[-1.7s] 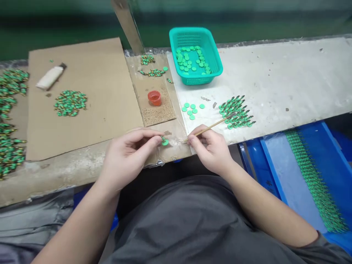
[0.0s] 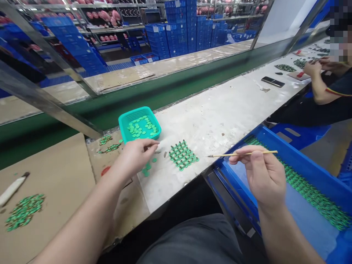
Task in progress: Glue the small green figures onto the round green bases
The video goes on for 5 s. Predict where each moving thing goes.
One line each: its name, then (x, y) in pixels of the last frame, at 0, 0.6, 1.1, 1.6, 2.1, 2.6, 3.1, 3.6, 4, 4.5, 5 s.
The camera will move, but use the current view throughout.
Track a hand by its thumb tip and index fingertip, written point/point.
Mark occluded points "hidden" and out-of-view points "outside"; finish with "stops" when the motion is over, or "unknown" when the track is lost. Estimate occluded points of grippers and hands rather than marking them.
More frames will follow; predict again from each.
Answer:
wooden glue applicator stick: (244, 154) (209, 168) (128, 165) (101, 162) (101, 164) (102, 171) (114, 182) (122, 208) (119, 212) (119, 209) (99, 157)
round green base: hidden hidden (104, 223) (108, 217) (111, 216) (113, 215) (113, 215) (119, 213) (121, 211) (121, 212) (115, 212)
left hand: (159, 148)/(160, 150) (137, 185)/(142, 184) (98, 228)/(106, 218) (100, 237)/(113, 226) (104, 235)/(115, 226) (106, 236)/(115, 226) (108, 236)/(117, 222) (113, 238)/(121, 221) (113, 239)/(124, 224) (114, 239)/(123, 223) (107, 236)/(118, 221)
right hand: (247, 151)/(235, 154) (197, 162)/(194, 165) (114, 172)/(122, 171) (89, 175)/(101, 178) (89, 176)/(101, 179) (93, 181)/(94, 187) (104, 195)/(103, 200) (108, 218)/(111, 222) (105, 221)/(110, 224) (108, 218)/(111, 222) (91, 172)/(102, 177)

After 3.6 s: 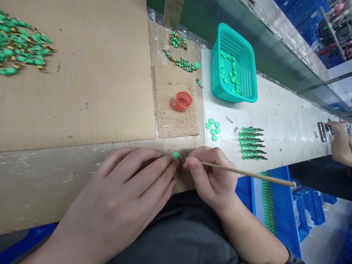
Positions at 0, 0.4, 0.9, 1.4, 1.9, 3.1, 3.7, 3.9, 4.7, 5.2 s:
wooden glue applicator stick: (237, 171) (235, 175) (235, 171) (232, 65) (250, 73) (232, 163) (232, 161) (234, 159) (231, 147) (232, 161)
right hand: (185, 161)/(188, 169) (181, 163)/(185, 171) (184, 162)/(187, 169) (189, 76)/(196, 97) (197, 80)/(202, 103) (182, 157)/(188, 168) (183, 156)/(187, 167) (187, 155)/(189, 166) (189, 151)/(195, 152) (187, 157)/(190, 159)

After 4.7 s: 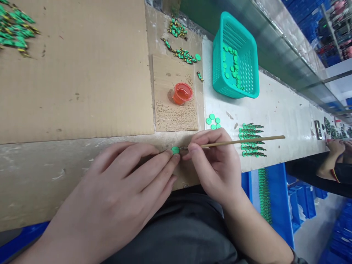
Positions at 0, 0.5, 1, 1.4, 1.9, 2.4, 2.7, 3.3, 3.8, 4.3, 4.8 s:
wooden glue applicator stick: (233, 142) (234, 157) (232, 152) (249, 150) (207, 192) (228, 196) (231, 192) (240, 206) hidden (235, 159) (215, 145)
round green base: (175, 150) (175, 150) (174, 150) (174, 150) (177, 157) (176, 161) stops
small green and gold figure: hidden hidden hidden hidden hidden hidden hidden hidden hidden (173, 167) (175, 158)
left hand: (167, 177)/(178, 161) (170, 178)/(177, 159) (167, 178)/(177, 162) (169, 177)/(177, 160) (170, 175)/(185, 165) (154, 183)/(164, 173) unknown
right hand: (189, 147)/(195, 148) (187, 153)/(190, 155) (181, 146)/(195, 156) (203, 144)/(205, 149) (197, 170)/(187, 169) (209, 177)/(197, 177) (220, 177)/(199, 177) (233, 187)/(207, 192) unknown

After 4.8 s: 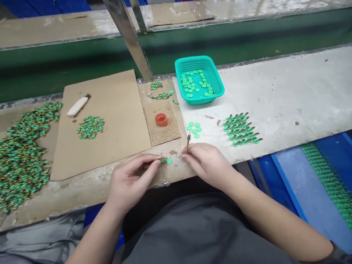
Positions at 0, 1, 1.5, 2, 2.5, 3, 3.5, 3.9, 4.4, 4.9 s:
wooden glue applicator stick: (188, 144) (188, 140) (195, 146) (193, 137) (187, 140) (186, 138) (206, 129) (195, 134) (186, 136) (176, 136)
small green and gold figure: (163, 160) (168, 159) (170, 161) (171, 164) (171, 162) (170, 161) (169, 160) (171, 160) (171, 162) (172, 164)
left hand: (158, 161)/(160, 161) (165, 161)/(167, 161) (169, 162)/(170, 163) (169, 161)/(170, 161) (170, 161)/(169, 162) (169, 161)/(168, 163) (166, 161)/(168, 156) (171, 162)/(171, 160) stops
right hand: (181, 154)/(184, 162) (178, 154)/(182, 162) (181, 158)/(179, 162) (170, 159)/(176, 166) (166, 161)/(173, 166) (165, 159)/(171, 167) (177, 149)/(183, 157) (172, 154)/(181, 163) (166, 159)/(171, 163) (163, 157)/(172, 163)

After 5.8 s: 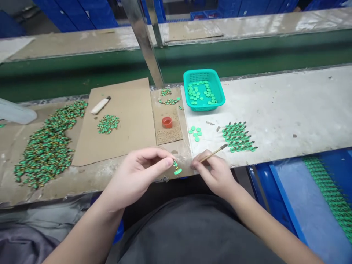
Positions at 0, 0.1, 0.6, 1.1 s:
wooden glue applicator stick: (212, 154) (207, 153) outside outside
round green base: (178, 172) (182, 169) (224, 126) (226, 126)
small green and gold figure: (175, 165) (180, 162) (223, 123) (226, 122)
left hand: (182, 157)/(176, 163) (183, 158)/(177, 165) (223, 121)/(220, 123) (228, 121)/(225, 122)
right hand: (194, 162)/(196, 169) (195, 170)/(198, 174) outside outside/(343, 158)

